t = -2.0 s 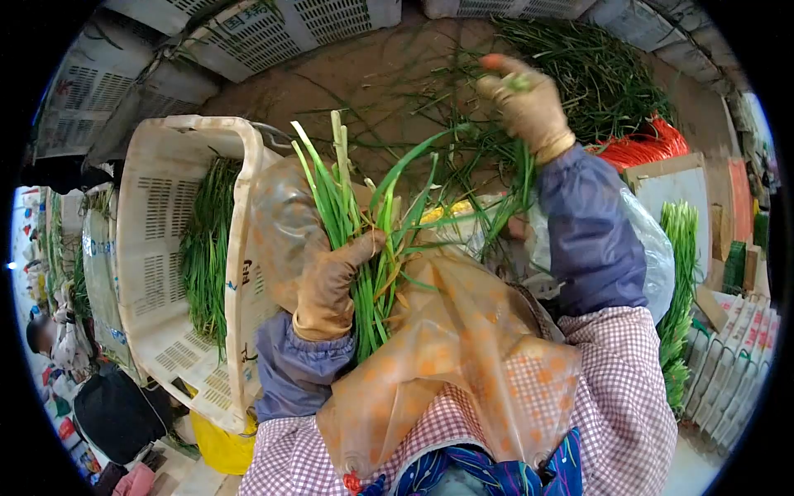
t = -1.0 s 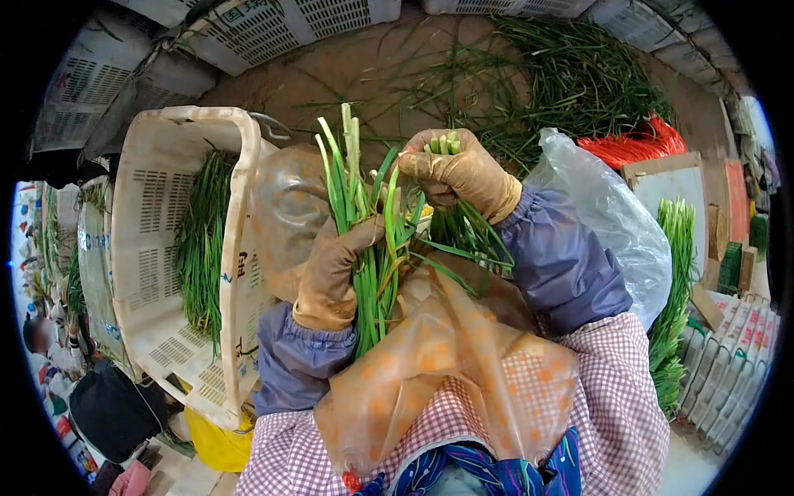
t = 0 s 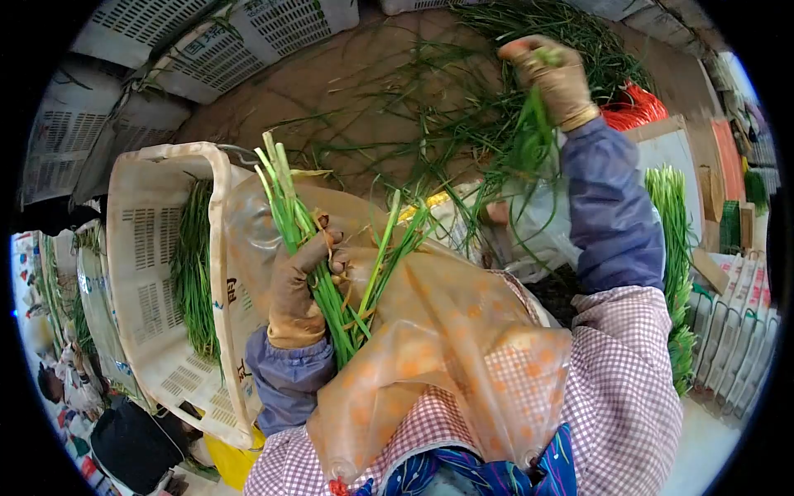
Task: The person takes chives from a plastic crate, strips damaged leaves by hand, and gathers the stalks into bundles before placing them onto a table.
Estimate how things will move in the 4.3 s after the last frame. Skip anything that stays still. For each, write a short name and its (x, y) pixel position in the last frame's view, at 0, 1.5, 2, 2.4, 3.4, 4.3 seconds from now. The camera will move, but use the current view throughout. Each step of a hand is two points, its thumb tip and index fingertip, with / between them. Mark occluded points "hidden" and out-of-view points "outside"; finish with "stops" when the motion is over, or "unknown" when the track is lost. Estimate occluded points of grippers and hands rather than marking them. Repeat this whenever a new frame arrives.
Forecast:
bunch of untrimmed chives: (316, 260) (336, 256) (344, 256) (341, 253) (334, 256) (350, 259)
bunch of cleaned chives: (531, 136) (446, 198) (421, 234) (421, 232) (450, 159) (425, 233)
left hand: (323, 239)/(319, 222) (328, 233)/(336, 219) (343, 229)/(356, 224) (324, 228)/(341, 213) (319, 235)/(329, 223) (363, 246)/(371, 232)
right hand: (511, 50)/(505, 50) (382, 136)/(382, 132) (349, 204)/(344, 196) (358, 183)/(362, 185) (463, 57)/(456, 48) (363, 207)/(347, 200)

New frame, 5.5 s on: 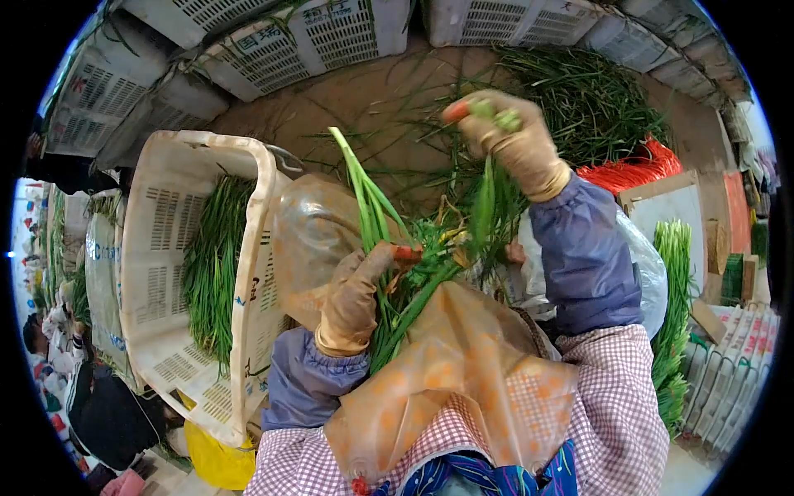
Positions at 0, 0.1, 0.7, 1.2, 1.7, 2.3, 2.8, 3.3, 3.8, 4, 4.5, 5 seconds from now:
bunch of cleaned chives: (491, 208) (492, 214) (467, 222) (469, 218) (562, 173) (585, 155) (610, 148) (596, 165) (577, 166) (593, 178) (603, 182) (603, 183)
left hand: (384, 246)/(409, 250) (391, 251)/(417, 257) (394, 208)/(414, 199) (457, 212)/(467, 209) (420, 190)/(431, 163) (399, 196)/(399, 191) (575, 177)/(606, 169) (383, 160)/(379, 161) (518, 208)/(531, 206) (406, 168)/(409, 166) (494, 232)/(499, 218) (585, 219)/(602, 195)
right hand: (464, 124)/(456, 119) (421, 144)/(413, 137) (423, 146)/(421, 146) (440, 132)/(428, 127) (622, 78)/(623, 78) (661, 100)/(659, 100) (653, 103)/(650, 100) (698, 129)/(691, 124) (669, 128)/(663, 125) (702, 152)/(691, 146) (707, 157)/(692, 151) (681, 151)/(669, 147)

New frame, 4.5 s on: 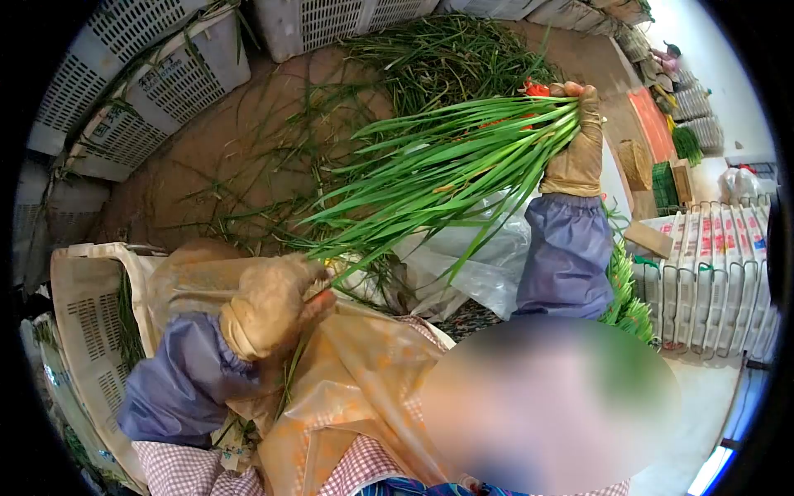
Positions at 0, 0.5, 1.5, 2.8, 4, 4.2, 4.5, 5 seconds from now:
bunch of cleaned chives: (453, 167) (438, 178) (418, 193) (422, 195) (442, 185) (415, 183) (462, 175) (480, 200)
single yellowish chive stalk: (295, 360) (295, 360) (295, 360) (295, 360) (295, 360) (295, 360) (294, 357) (303, 213)
left hand: (324, 279)/(325, 262) (421, 233)/(434, 198) (338, 169)/(340, 158) (197, 174)/(200, 130) (241, 187)/(247, 153) (313, 189)/(309, 159) (306, 323)/(302, 308) (294, 99)/(287, 51)
right hand: (593, 92)/(570, 91) (550, 97)/(532, 98) (500, 109)/(489, 109) (488, 109)/(487, 118) (550, 113)/(519, 125) (564, 93)/(538, 102) (629, 124)/(592, 119) (638, 150)/(596, 144)

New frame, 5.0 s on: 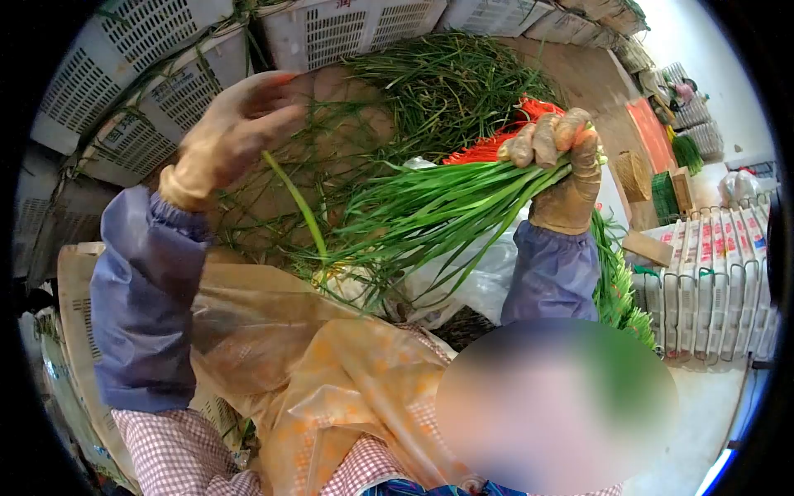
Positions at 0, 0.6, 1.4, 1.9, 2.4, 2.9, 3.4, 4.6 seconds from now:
bunch of cleaned chives: (459, 201) (367, 226) (349, 227) (335, 222) (321, 227) (309, 209) (502, 196) (582, 178)
left hand: (297, 115)/(291, 72) (384, 283)/(400, 229) (375, 255)/(375, 231) (357, 281)/(365, 226) (340, 278)/(351, 224) (332, 260)/(351, 214) (241, 241)/(248, 218) (635, 199)/(621, 160)
right hand: (604, 145)/(565, 144) (399, 81)/(391, 73) (352, 206)/(325, 188) (408, 112)/(403, 84) (610, 27)/(599, 27) (319, 194)/(313, 121) (659, 131)/(652, 113) (565, 261)/(611, 198)

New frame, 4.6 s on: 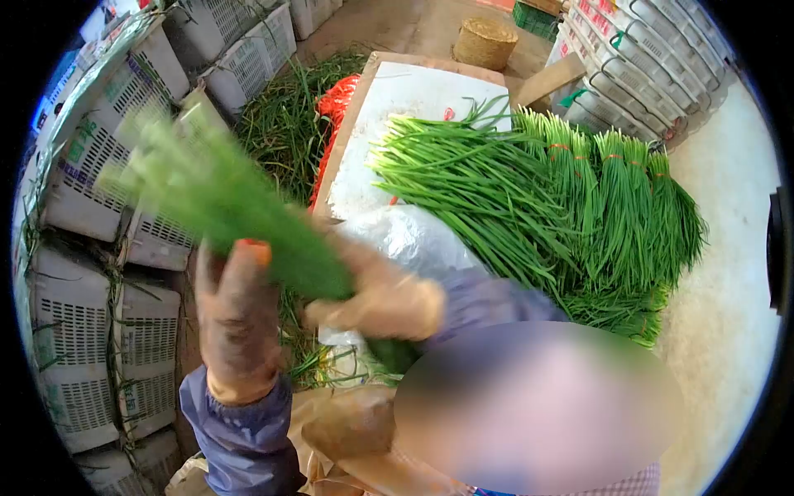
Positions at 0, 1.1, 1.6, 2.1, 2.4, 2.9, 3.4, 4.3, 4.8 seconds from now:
bunch of cleaned chives: (261, 229) (443, 178) (427, 183) (427, 183) (427, 183) (431, 182) (440, 184) hidden hidden
loose pile of cleaned chives: (471, 186) (471, 186) (471, 186) (471, 186) (471, 186) (456, 195) (463, 205) hidden hidden
left hand: (240, 238)/(238, 191) (364, 155)/(370, 145) (351, 134)/(360, 139) (372, 174)/(376, 199) (366, 150)/(365, 158) (384, 181)/(377, 197) (420, 168)/(414, 186) outside/(175, 495) outside
right hand: (308, 315)/(297, 204) (464, 192)/(460, 142) (454, 219)/(443, 147) unknown

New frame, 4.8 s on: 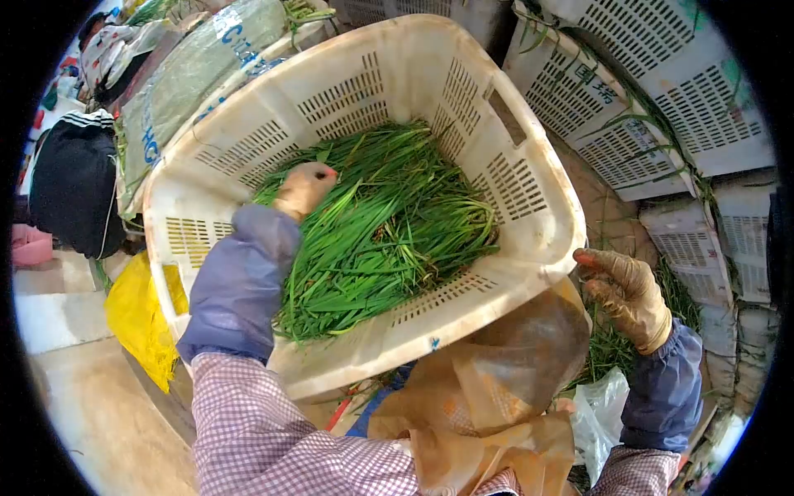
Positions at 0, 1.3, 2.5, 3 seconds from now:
handful of untrimmed chives: (333, 198) (392, 171) (417, 183) (389, 170)
left hand: (333, 178)/(329, 174) (396, 177)/(378, 163) (409, 196)/(399, 169) (380, 191)/(367, 161)
right hand: (592, 287)/(586, 258) (575, 245)/(570, 236) (575, 235)/(572, 225) (581, 236)/(574, 228)

